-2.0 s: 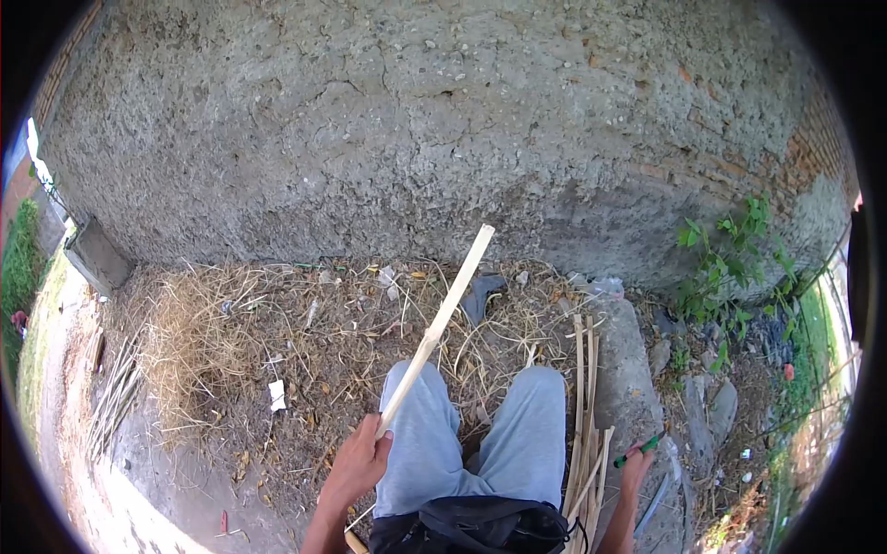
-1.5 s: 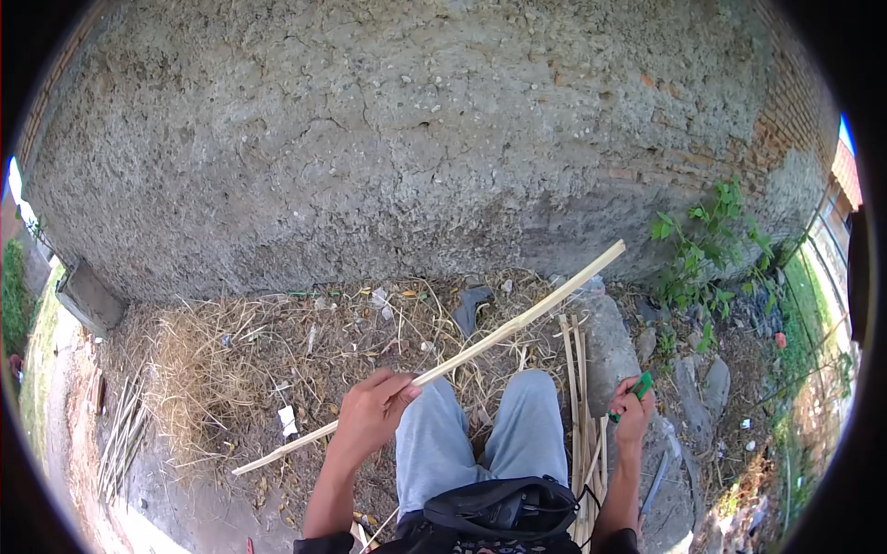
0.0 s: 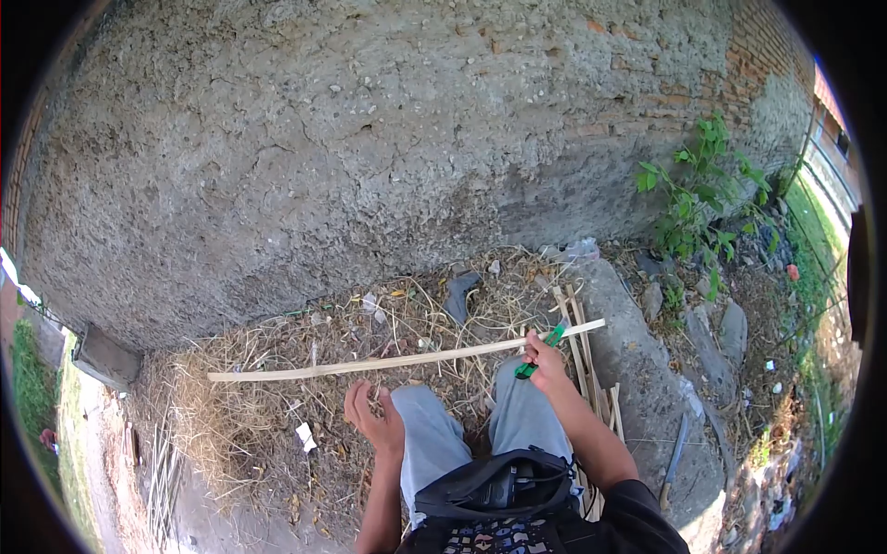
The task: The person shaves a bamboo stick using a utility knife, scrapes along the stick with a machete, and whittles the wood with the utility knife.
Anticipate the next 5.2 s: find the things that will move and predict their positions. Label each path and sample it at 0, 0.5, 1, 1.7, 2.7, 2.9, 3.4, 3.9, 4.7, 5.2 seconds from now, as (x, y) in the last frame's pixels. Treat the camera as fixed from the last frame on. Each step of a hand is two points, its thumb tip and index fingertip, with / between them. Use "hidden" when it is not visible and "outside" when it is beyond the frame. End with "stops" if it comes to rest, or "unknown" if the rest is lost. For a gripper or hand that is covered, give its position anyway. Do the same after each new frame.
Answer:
long bamboo strip: (413, 360) (449, 362) (465, 361) (453, 364) (459, 359) (458, 360) (469, 362) (471, 357) (463, 374) (456, 375)
green utility knife: (543, 349) (568, 350) (573, 349) (574, 348) (572, 348) (572, 349) (568, 347) (548, 339) (488, 373) (488, 376)
left hand: (384, 391)/(365, 383) (339, 367)/(352, 358) (342, 376)/(358, 365) (349, 383)/(351, 371) (366, 380)/(358, 367) (365, 380)/(360, 370) (374, 383)/(378, 388) (446, 400)/(427, 378) (449, 393)/(459, 413) (447, 392)/(452, 409)
right hand: (533, 332)/(528, 338) (570, 330)/(559, 321) (579, 327)/(563, 325) (574, 327)/(563, 332) (567, 332)/(561, 330) (566, 331)/(562, 330) (556, 333)/(560, 337) (533, 329)/(532, 338) (486, 380)/(489, 368) (481, 380)/(487, 377)

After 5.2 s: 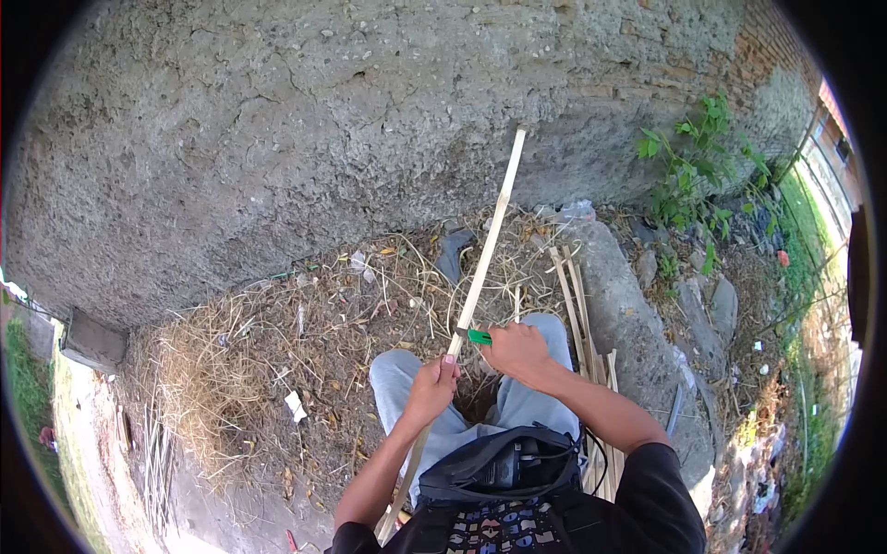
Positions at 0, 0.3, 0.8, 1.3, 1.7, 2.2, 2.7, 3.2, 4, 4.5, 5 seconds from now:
long bamboo strip: (459, 338) (461, 332) (449, 315) (460, 317) (453, 350) (436, 379) (419, 381) (430, 359) (449, 361) (445, 355) (447, 351)
green utility knife: (493, 339) (493, 330) (486, 296) (514, 251) (531, 244) (552, 247) (542, 272) (512, 280) (514, 307) stops
left hand: (450, 357)/(455, 375) (451, 357)/(453, 376) (445, 331)/(445, 350) (454, 340)/(449, 357) (442, 389)/(437, 407) (400, 430)/(396, 449) (385, 440)/(388, 460) (433, 394)/(405, 366) (448, 345)/(453, 371) stops
right hand: (487, 344)/(491, 341) (497, 331)/(498, 325) (489, 289)/(490, 282) (515, 251)/(515, 253) (529, 242)/(531, 247) (555, 249)/(555, 250) (521, 258)/(519, 272) (482, 282)/(482, 279) (503, 308)/(513, 305) (497, 307)/(507, 310) (490, 304)/(496, 302)

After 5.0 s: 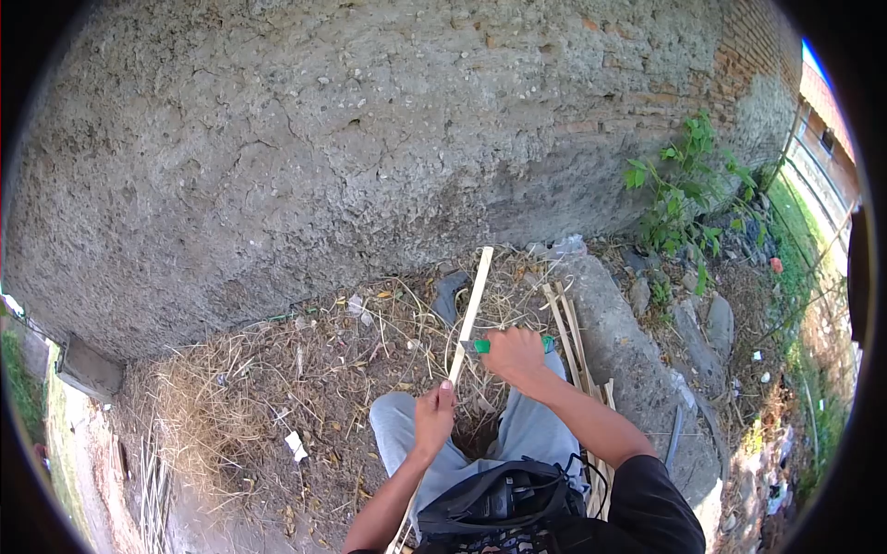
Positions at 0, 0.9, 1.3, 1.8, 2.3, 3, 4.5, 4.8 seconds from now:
long bamboo strip: (446, 392) (453, 402) (450, 421) (435, 423) (438, 424) (407, 441) (460, 394) (461, 393)
green utility knife: (504, 345) (511, 335) (527, 312) (506, 345) (500, 340) (544, 295) (509, 356) (514, 354)
left hand: (447, 384)/(453, 404) (462, 400)/(451, 411) (458, 422)/(446, 432) (432, 428)/(430, 437) (441, 430)/(438, 438) (409, 446)/(407, 452) (470, 395)/(466, 408) (465, 392)/(464, 400)
right hand: (486, 346)/(491, 343) (498, 337)/(502, 339) (519, 311)/(522, 315) (497, 341)/(497, 334) (489, 344)/(490, 338) (535, 297)/(540, 293) (498, 358)/(499, 354) (502, 355)/(506, 356)

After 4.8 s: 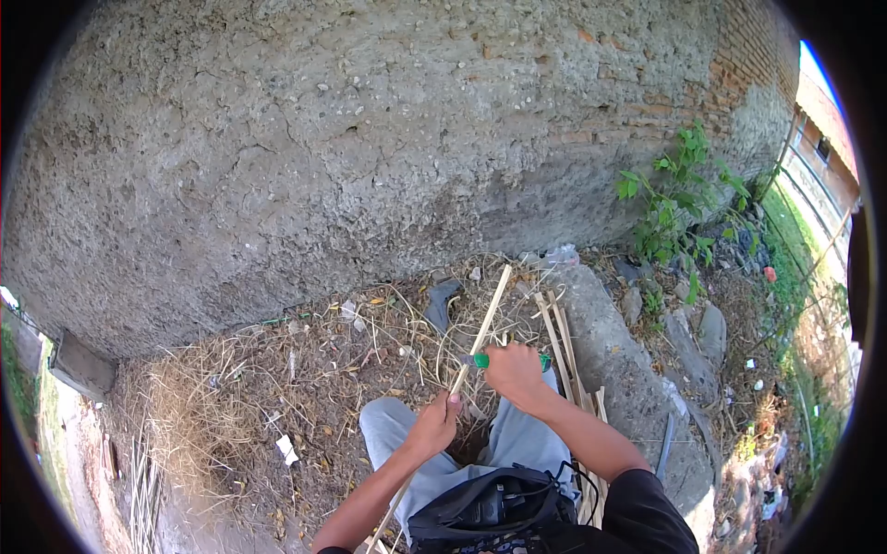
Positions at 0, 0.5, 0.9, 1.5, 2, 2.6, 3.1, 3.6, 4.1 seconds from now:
long bamboo strip: (452, 397) (455, 424) (414, 413) (441, 418) (393, 431) (434, 408) (409, 428) (419, 417) (447, 400)
green utility knife: (504, 360) (538, 326) (527, 323) (515, 334) (540, 313) (488, 372) (554, 306) (512, 339) (500, 369)
left hand: (456, 397)/(454, 404) (460, 423)/(452, 429) (419, 412)/(413, 421) (448, 415)/(436, 423) (400, 434)/(390, 440) (439, 412)/(426, 418) (418, 433)/(409, 440) (418, 419)/(422, 443) (444, 394)/(451, 416)
right hand: (492, 360)/(496, 361) (528, 321)/(530, 324) (520, 328)/(520, 322) (505, 329)/(507, 333) (534, 312)/(537, 310) (476, 376)/(477, 371) (547, 310)/(554, 305) (486, 349)/(505, 355) (484, 371)/(486, 363)

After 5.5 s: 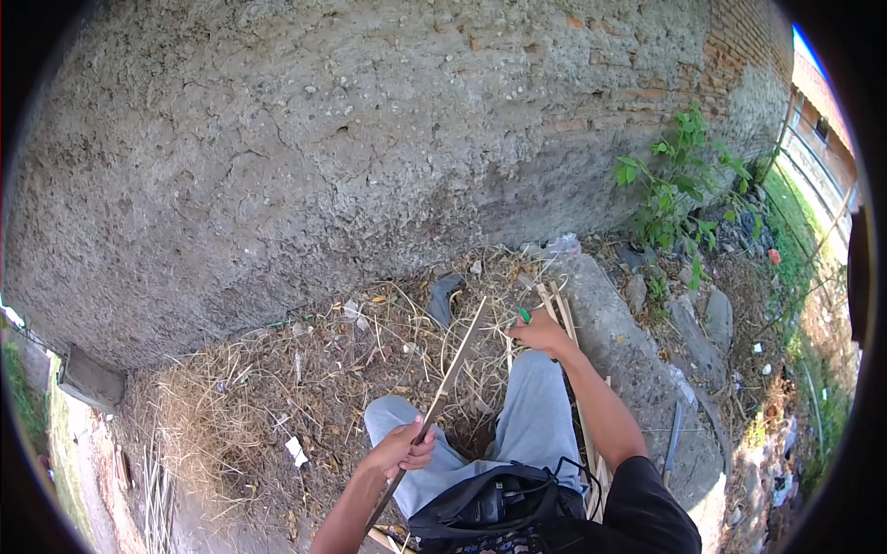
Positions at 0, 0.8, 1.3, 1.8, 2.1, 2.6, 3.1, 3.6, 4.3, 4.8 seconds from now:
long bamboo strip: (428, 418) (443, 408) (409, 420) (435, 401) (441, 399) (439, 413) (422, 420) (431, 413) (451, 402) (419, 433)
green utility knife: (531, 321) (492, 364) (538, 298) (486, 364) (487, 366) (510, 317) (506, 322) (491, 366) (503, 368) (567, 304)
left hand: (419, 415)/(427, 441) (445, 404)/(444, 418) (410, 420)/(410, 432) (438, 402)/(433, 410) (446, 401)/(437, 413) (445, 412)/(437, 424) (417, 416)/(426, 436) (424, 403)/(439, 419) (450, 396)/(455, 418) (417, 425)/(424, 450)
right hand: (508, 330)/(526, 336) (481, 365)/(483, 366) (535, 303)/(540, 300) (472, 367)/(473, 366) (477, 368)/(477, 367) (505, 315)/(507, 318) (495, 330)/(504, 331) (477, 372)/(483, 368) (490, 371)/(493, 370) (562, 296)/(566, 296)

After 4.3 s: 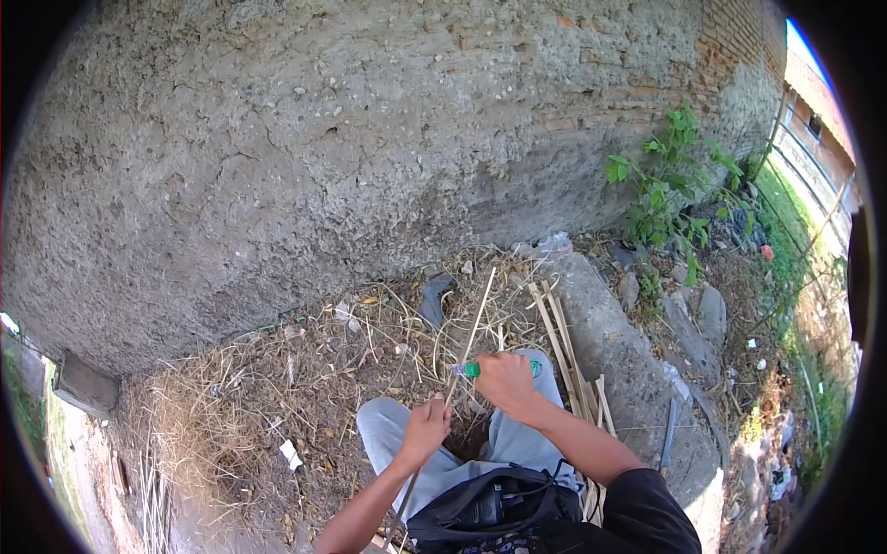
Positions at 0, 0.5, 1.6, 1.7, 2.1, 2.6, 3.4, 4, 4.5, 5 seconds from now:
long bamboo strip: (443, 403) (412, 435) (386, 403) (382, 404) (355, 385) (407, 377) (438, 371) (441, 369) (407, 323) (303, 282)
green utility knife: (495, 368) (559, 303) (519, 366) (519, 367) (541, 385) (638, 389) (655, 406) (659, 404) (628, 393) (539, 375)
left hand: (442, 396)/(447, 419) (410, 426)/(417, 451) (403, 400)/(394, 401) (414, 397)/(405, 396) (448, 392)/(427, 374) (277, 393)/(263, 386) (352, 351)/(347, 342) (358, 353)/(352, 353) (341, 333)/(347, 309) (317, 297)/(328, 283)
right hand: (482, 371)/(484, 370) (553, 295)/(558, 295) (489, 361)/(492, 344) (490, 368)/(491, 350) (517, 388)/(521, 377) (610, 401)/(633, 392) (636, 414)/(659, 415) (642, 403)/(660, 407) (606, 396)/(627, 404) (505, 376)/(523, 356)

